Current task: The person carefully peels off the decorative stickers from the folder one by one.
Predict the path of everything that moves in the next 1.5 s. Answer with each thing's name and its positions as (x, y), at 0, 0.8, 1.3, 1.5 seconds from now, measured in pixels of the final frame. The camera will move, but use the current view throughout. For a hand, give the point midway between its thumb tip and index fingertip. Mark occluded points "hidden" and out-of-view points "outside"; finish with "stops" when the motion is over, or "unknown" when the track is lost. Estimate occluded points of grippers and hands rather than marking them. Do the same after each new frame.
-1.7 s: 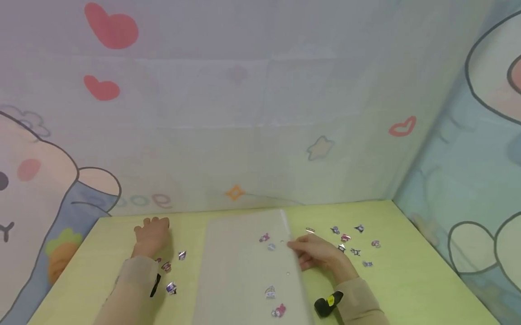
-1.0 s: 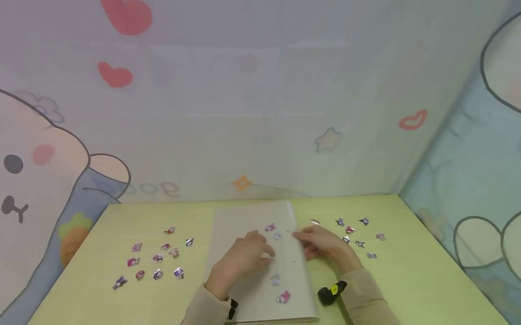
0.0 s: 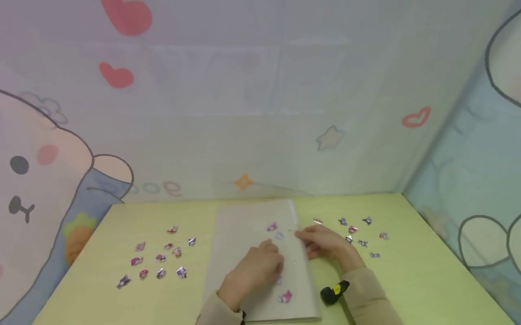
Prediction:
pale lavender cartoon sticker: (278, 281) (280, 279) (265, 278) (240, 275)
left hand: (284, 266) (285, 264) (271, 259) (253, 258)

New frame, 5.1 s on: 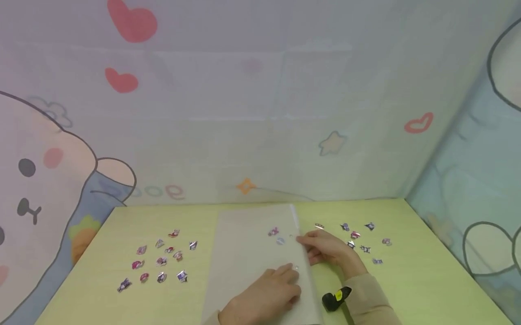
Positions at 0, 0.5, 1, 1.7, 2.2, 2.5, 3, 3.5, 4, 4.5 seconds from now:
bright pink cartoon sticker: hidden hidden (290, 300) (241, 259) (214, 245) (200, 234) (195, 232) (193, 234) (193, 233) hidden
left hand: (298, 292) (295, 291) (297, 286) (249, 248) (223, 235) (212, 226) (207, 223) (206, 225) (206, 222) (240, 216)

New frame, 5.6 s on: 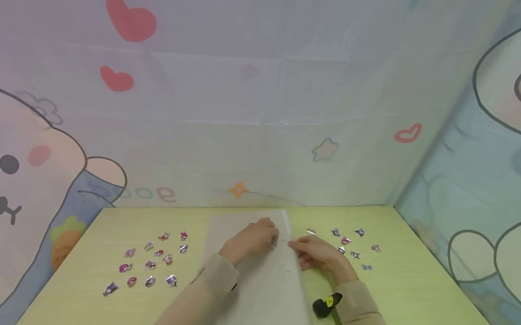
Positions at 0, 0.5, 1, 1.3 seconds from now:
small pale blue sticker: hidden (274, 244) (249, 234) (234, 229)

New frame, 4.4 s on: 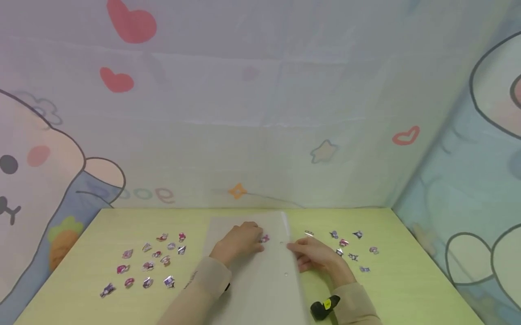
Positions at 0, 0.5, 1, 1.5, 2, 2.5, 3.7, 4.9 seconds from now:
pink and purple cartoon sticker: (265, 238) (267, 240) (267, 238) (267, 238) (261, 237) (218, 233) (150, 233) (142, 237)
left hand: (267, 239) (279, 227) (277, 232) (273, 232) (266, 231) (230, 224) (166, 225) (155, 229)

